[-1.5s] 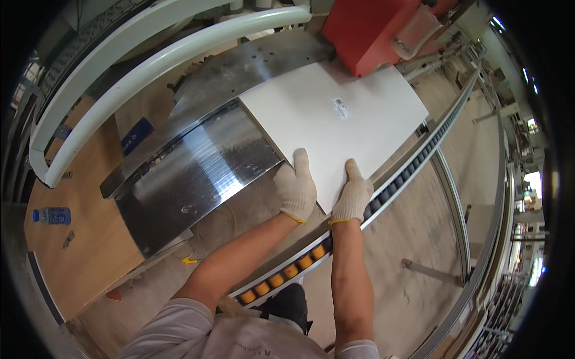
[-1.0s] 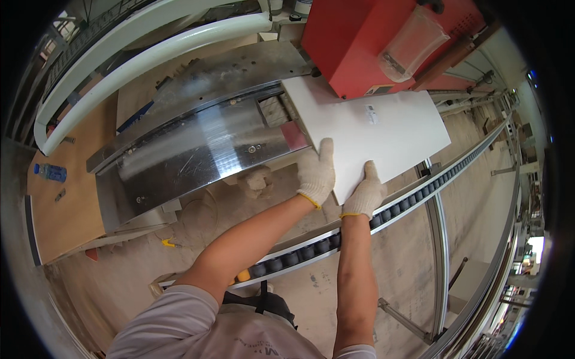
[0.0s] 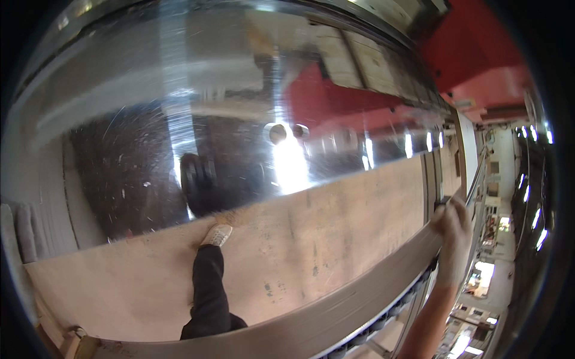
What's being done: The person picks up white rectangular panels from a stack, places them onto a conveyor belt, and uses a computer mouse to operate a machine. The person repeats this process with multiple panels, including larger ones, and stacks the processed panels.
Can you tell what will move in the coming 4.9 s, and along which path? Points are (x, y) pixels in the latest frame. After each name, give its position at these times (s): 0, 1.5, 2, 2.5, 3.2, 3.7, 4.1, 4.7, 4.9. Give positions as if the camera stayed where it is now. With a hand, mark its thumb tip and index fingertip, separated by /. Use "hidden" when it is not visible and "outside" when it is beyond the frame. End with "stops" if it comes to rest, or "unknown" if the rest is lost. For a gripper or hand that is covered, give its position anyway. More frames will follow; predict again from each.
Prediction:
right hand: (447, 208)/(445, 200) (419, 247)/(416, 242) (277, 316)/(285, 307) outside outside outside outside outside outside

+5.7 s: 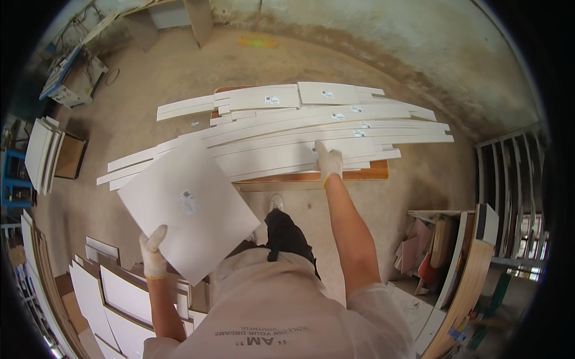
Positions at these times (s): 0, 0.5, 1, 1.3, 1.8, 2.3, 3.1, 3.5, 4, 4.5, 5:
white square panel with label: (189, 206) (170, 204) (156, 184) (163, 164) (177, 159) (165, 135) (394, 236) (393, 323) outside outside outside
pair of long white strips: (301, 159) (301, 159) (301, 159) (327, 160) (331, 168) (346, 187) outside outside outside outside outside
left hand: (162, 227)/(169, 216) (149, 237)/(150, 231) (123, 206)/(130, 203) (128, 185)/(136, 179) (144, 172)/(147, 166) (127, 137)/(137, 131) (374, 190)/(373, 190) (397, 295)/(394, 293) (394, 348)/(388, 350) (386, 358)/(382, 358) (385, 358)/(379, 356)
right hand: (317, 143)/(329, 154) (323, 119)/(338, 143) (327, 149)/(337, 167) (330, 170)/(344, 194) (337, 176)/(350, 202) (358, 200)/(360, 208) (388, 355)/outside outside outside outside outside

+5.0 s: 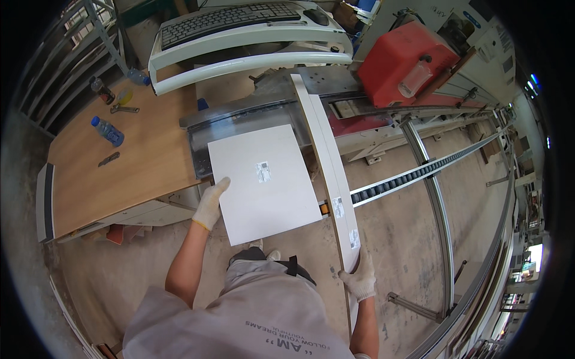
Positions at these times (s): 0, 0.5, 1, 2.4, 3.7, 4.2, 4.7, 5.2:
pair of long white strips: (344, 218) (343, 181) (336, 149) hidden hidden hidden hidden hidden
left hand: (226, 181)/(235, 180) (216, 189)/(210, 208) (212, 206)/(210, 221) unknown
right hand: (341, 273)/(363, 247) (343, 230)/(363, 203) (336, 183)/(353, 163) unknown

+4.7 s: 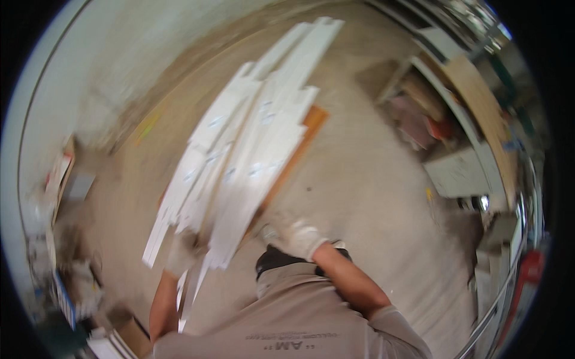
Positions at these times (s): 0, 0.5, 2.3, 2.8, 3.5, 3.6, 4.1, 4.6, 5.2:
single long white strip: (218, 175) (514, 261) (517, 255) (515, 261) (512, 265) (512, 266) (512, 267) (512, 264) (513, 261)
left hand: (206, 247)/(197, 247) (472, 268)/(473, 262) (520, 256)/(515, 255) (519, 258)/(515, 257) (518, 261)/(514, 260) (518, 262)/(514, 261) (517, 259)/(513, 260) (518, 257)/(513, 257) (518, 252)/(514, 253)
right hand: (269, 240)/(270, 219) (514, 265)/(513, 260) (518, 259)/(516, 258) (519, 260)/(517, 260) (519, 256)/(516, 257) (518, 258)/(515, 259) (517, 259)/(514, 260) (518, 258)/(515, 259) (517, 254)/(515, 257)

